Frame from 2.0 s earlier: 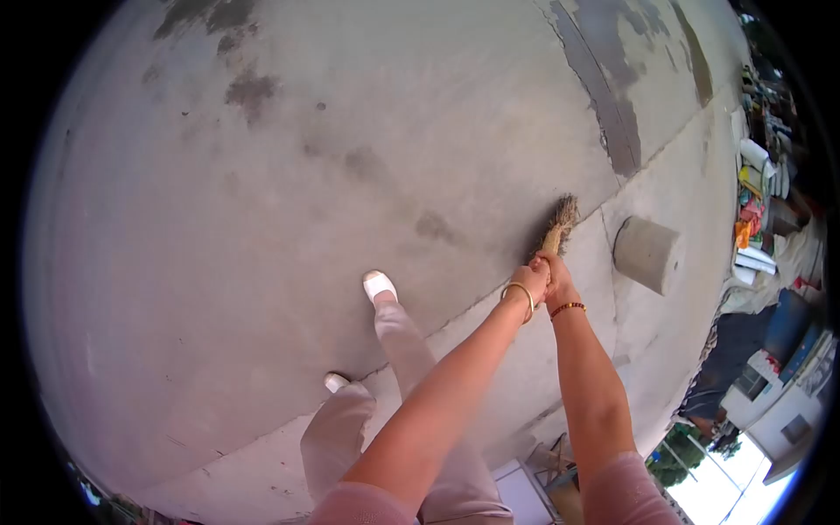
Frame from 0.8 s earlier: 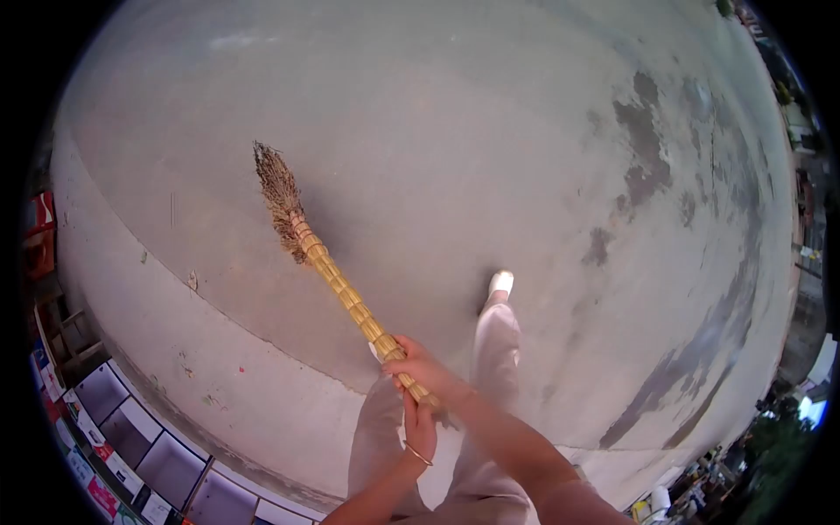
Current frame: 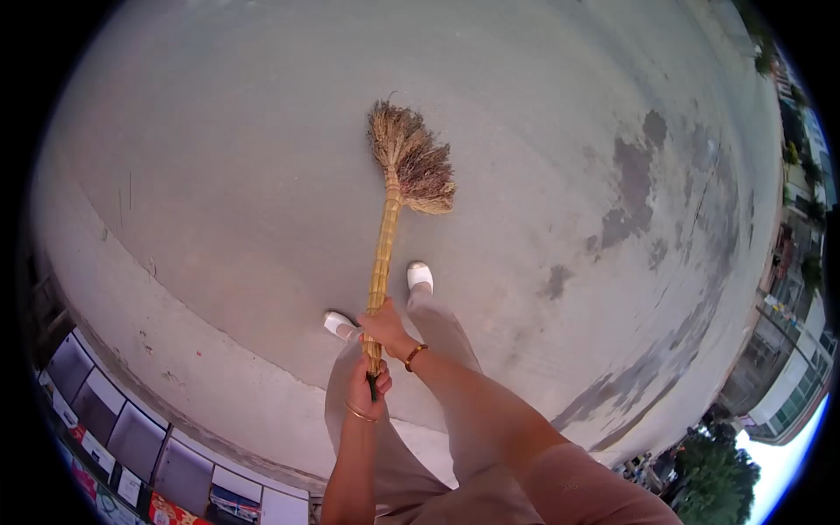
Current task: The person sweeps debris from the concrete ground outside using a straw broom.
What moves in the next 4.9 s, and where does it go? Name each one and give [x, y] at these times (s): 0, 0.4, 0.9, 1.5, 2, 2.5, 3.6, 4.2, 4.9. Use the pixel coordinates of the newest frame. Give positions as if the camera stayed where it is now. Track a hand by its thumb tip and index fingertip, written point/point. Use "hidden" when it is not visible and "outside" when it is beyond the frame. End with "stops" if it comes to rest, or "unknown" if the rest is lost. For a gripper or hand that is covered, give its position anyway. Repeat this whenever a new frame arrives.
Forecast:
straw broom: [391, 217] [159, 298] [250, 414] [121, 340] [187, 415] [193, 444] [206, 482] [195, 469] [196, 450]
crumpled beige scrap: [152, 269] [152, 269] [152, 269] [104, 326] [113, 208] stops
left hand: [369, 354]/[383, 355] [254, 392]/[266, 375] [271, 391]/[277, 383] [135, 353]/[142, 345] [169, 389]/[171, 389] [194, 457]/[200, 451] [197, 478]/[202, 477] [199, 486]/[203, 483] [187, 449]/[193, 448]
right hand: [362, 318]/[376, 304] [223, 373]/[226, 362] [263, 418]/[266, 414] [148, 378]/[151, 366] [172, 402]/[171, 401] [211, 467]/[212, 461] [177, 474]/[181, 467] [187, 477]/[186, 471] [148, 437]/[149, 433]

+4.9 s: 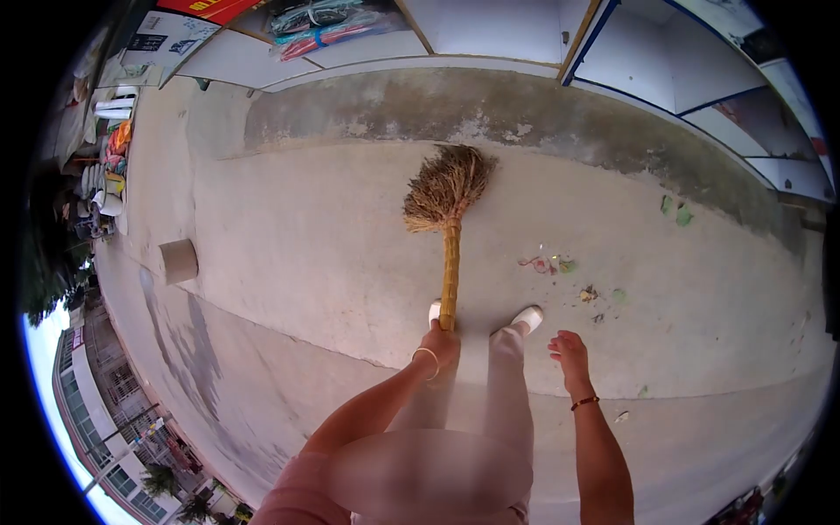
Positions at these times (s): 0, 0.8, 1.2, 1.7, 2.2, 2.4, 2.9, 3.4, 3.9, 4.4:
straw broom: [453, 236] [544, 243] [548, 206] [642, 193] [710, 226] [691, 159] [673, 326] [478, 321] [620, 383] [608, 395]
left hand: [448, 344]/[440, 328] [563, 346]/[547, 332] [501, 343]/[496, 309] [658, 269]/[644, 256] [639, 297]/[647, 261] [639, 233]/[634, 198] [610, 383]/[612, 362] [485, 371]/[478, 373] [554, 464]/[545, 462] [586, 453]/[579, 469]
right hand: [559, 338]/[558, 333] [566, 387]/[562, 385] [603, 398]/[596, 399] [595, 407]/[587, 405] [602, 420]/[594, 418] [595, 421]/[588, 418] [583, 435]/[577, 432] [538, 468]/[534, 463] [549, 444]/[543, 440] [582, 441]/[578, 442]

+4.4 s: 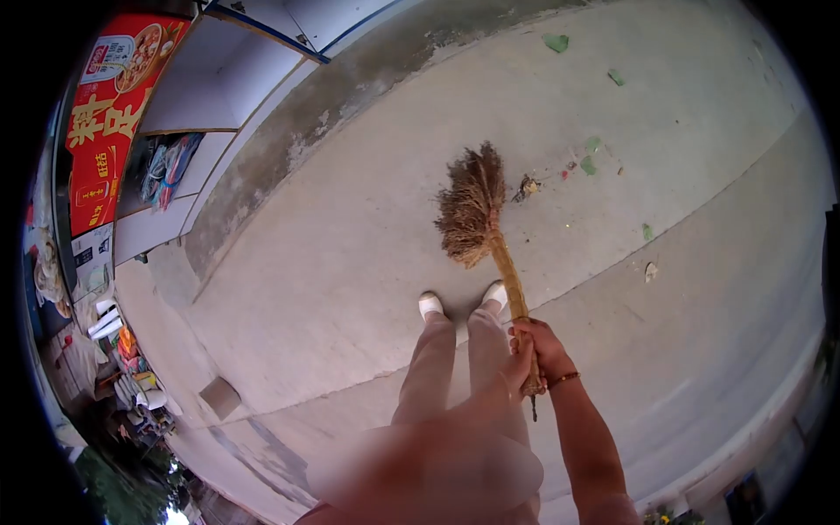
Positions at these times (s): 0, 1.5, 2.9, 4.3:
straw broom: [500, 252] outside hidden [737, 125]
left hand: [529, 334]/[540, 359] [548, 57]/[563, 86] unknown
right hand: [517, 323]/[516, 327] [535, 34]/[529, 46] outside [709, 45]/[702, 50]

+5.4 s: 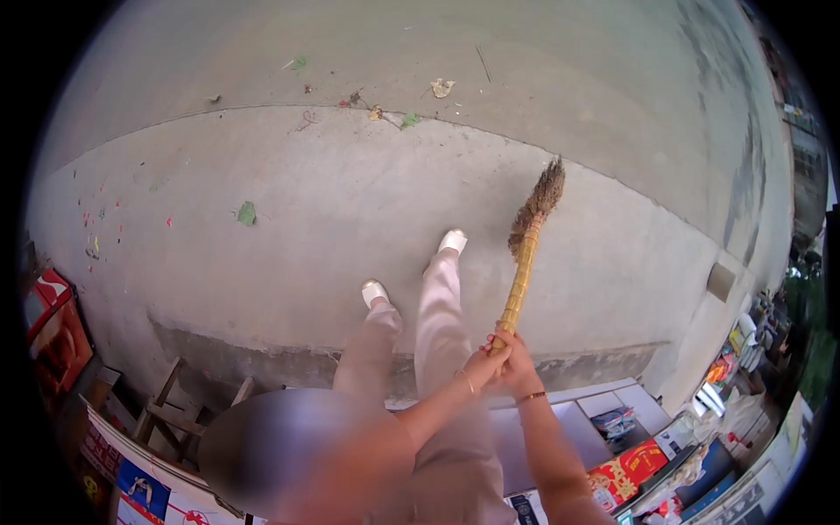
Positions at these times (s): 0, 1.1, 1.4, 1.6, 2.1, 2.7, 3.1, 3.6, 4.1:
straw broom: [529, 247] [610, 144] [454, 45] outside [609, 41] outside outside outside outside
left hand: [509, 346]/[502, 361] [596, 169]/[602, 185] [443, 102]/[466, 115] [456, 79]/[487, 91] [596, 47]/[601, 57] outside outside outside outside
right hand: [498, 330]/[496, 329] [585, 172]/[586, 181] [428, 110]/[426, 123] [439, 72]/[434, 83] [586, 52]/[588, 57] outside outside outside outside

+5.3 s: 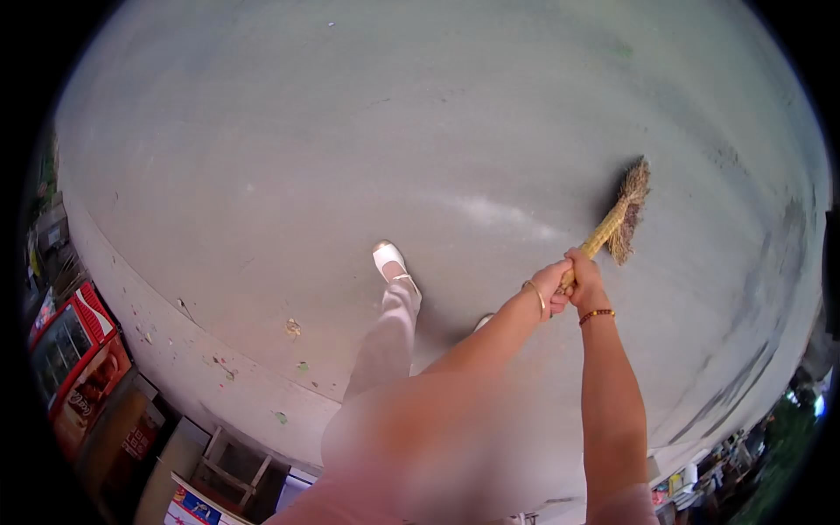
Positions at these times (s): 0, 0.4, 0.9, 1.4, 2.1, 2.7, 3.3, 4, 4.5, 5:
straw broom: [609, 224] [186, 165] [226, 6] [95, 160] [189, 238] [151, 290] [167, 337] [270, 434] [228, 438] [264, 445]
left hand: [570, 258]/[570, 281] [188, 267]/[199, 274] [211, 54]/[211, 70] [101, 163]/[106, 153] [172, 187]/[160, 169] [118, 218]/[117, 187] [149, 322]/[135, 311] [246, 416]/[234, 412] [219, 442]/[216, 434] [241, 440]/[233, 435]
right hand: [567, 255]/[567, 264] [203, 258]/[216, 252] [228, 57]/[235, 59] [106, 170]/[110, 167] [182, 191]/[184, 176] [114, 239]/[123, 230] [153, 311]/[155, 303] [249, 418]/[248, 414] [227, 446]/[227, 438] [244, 432]/[247, 434]

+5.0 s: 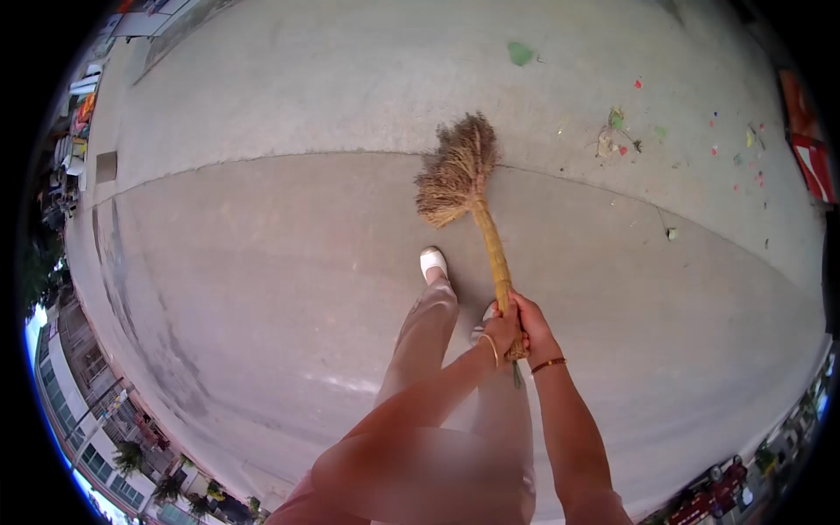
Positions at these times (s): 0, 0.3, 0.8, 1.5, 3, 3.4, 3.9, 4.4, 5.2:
straw broom: [486, 226] [577, 239] [561, 312] [480, 138] outside hidden outside outside outside
left hand: [513, 297]/[523, 317] [488, 341]/[482, 369] [549, 393]/[551, 417] [482, 195]/[508, 210] outside outside unknown
right hand: [512, 290]/[500, 305] [490, 328]/[493, 330] [543, 388]/[538, 390] [492, 183]/[489, 198] outside outside outside outside outside

